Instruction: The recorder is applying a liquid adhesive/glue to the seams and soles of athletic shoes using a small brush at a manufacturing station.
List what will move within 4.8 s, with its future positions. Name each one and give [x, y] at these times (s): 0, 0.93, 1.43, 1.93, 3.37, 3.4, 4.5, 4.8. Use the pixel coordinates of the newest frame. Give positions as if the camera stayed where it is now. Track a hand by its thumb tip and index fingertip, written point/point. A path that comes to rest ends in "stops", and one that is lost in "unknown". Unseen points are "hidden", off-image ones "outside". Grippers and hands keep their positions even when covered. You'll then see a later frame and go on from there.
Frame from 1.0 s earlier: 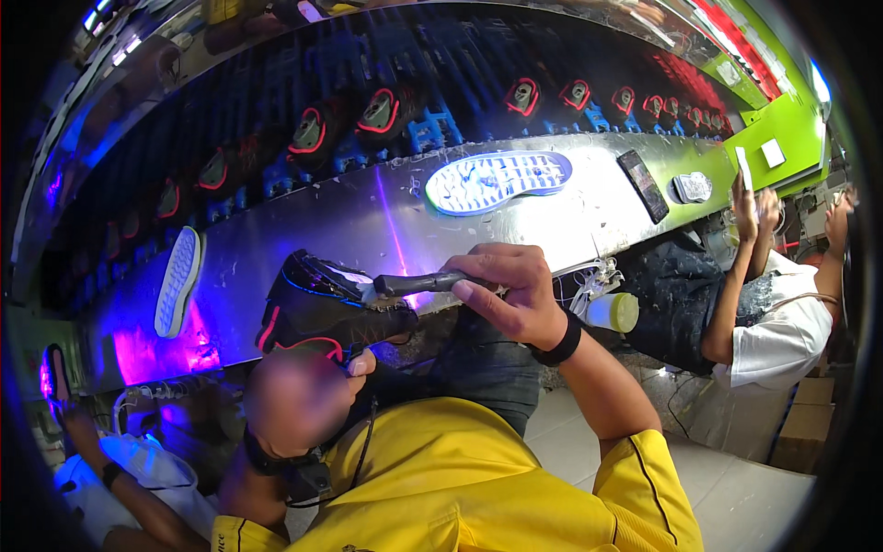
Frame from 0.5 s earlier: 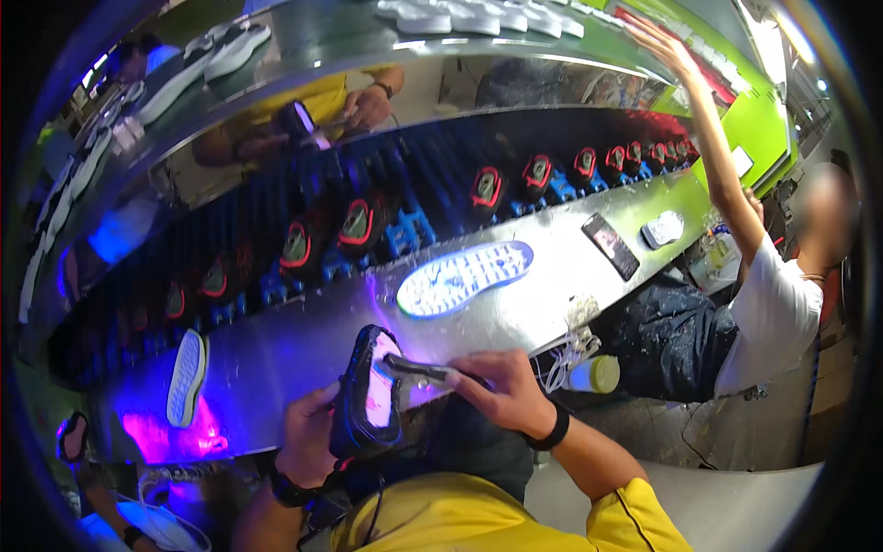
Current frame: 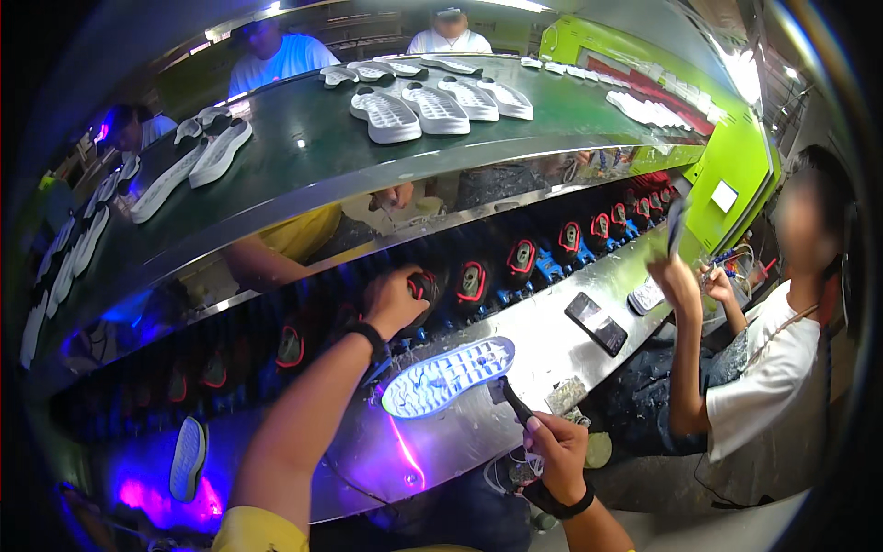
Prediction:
small dark-handled glue brush: [516, 403] [454, 434] [343, 480] [324, 504] [317, 495] [312, 492] [302, 487] [332, 518]
black shoe with red trim: [418, 287] [334, 343] stops
black shoe with red trim: [295, 342] [251, 404] [272, 517] [284, 532] [268, 490] [265, 488] [264, 510] [269, 523]
left hand: [425, 308]/[419, 275] [238, 400]/[247, 386] [297, 520]/[256, 498] [305, 536]/[271, 520] [284, 501]/[251, 465] [283, 499]/[248, 463] [271, 523]/[234, 463] [275, 541]/[249, 477]
right hand: [531, 422]/[520, 424] [475, 450]/[465, 453] [362, 496]/[371, 497] [341, 515]/[344, 513] [342, 510]/[336, 492] [336, 507]/[331, 490] [329, 508]/[328, 497] [361, 532]/[359, 522]

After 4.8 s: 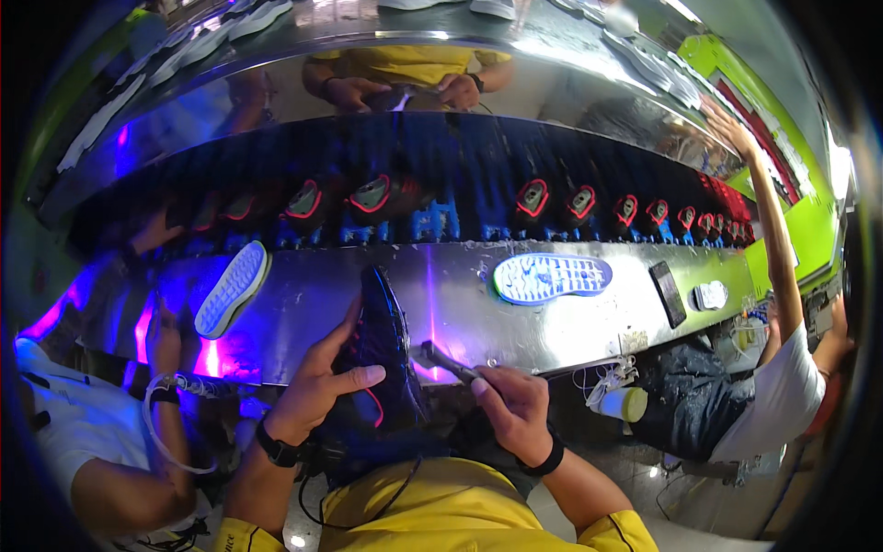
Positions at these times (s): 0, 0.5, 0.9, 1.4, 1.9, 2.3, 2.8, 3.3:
small dark-handled glue brush: [448, 363] [465, 363] [482, 396] [497, 369] [509, 349] [511, 341] [505, 357] [526, 356]
black shoe with red trim: [382, 353] [408, 369] [399, 347] [402, 346] [417, 361] [408, 363] [409, 364] [469, 351]
left hand: [386, 373]/[368, 303] [414, 393]/[391, 308] [401, 360]/[379, 294] [388, 316]/[388, 295] [385, 323]/[421, 352] [391, 359]/[427, 376] [382, 357]/[440, 385] [453, 344]/[467, 324]
right hand: [476, 382]/[473, 373] [496, 384]/[497, 368] [514, 409]/[509, 392] [541, 387]/[539, 361] [560, 359]/[553, 330] [556, 353]/[545, 325] [539, 365]/[532, 347] [555, 365]/[549, 357]

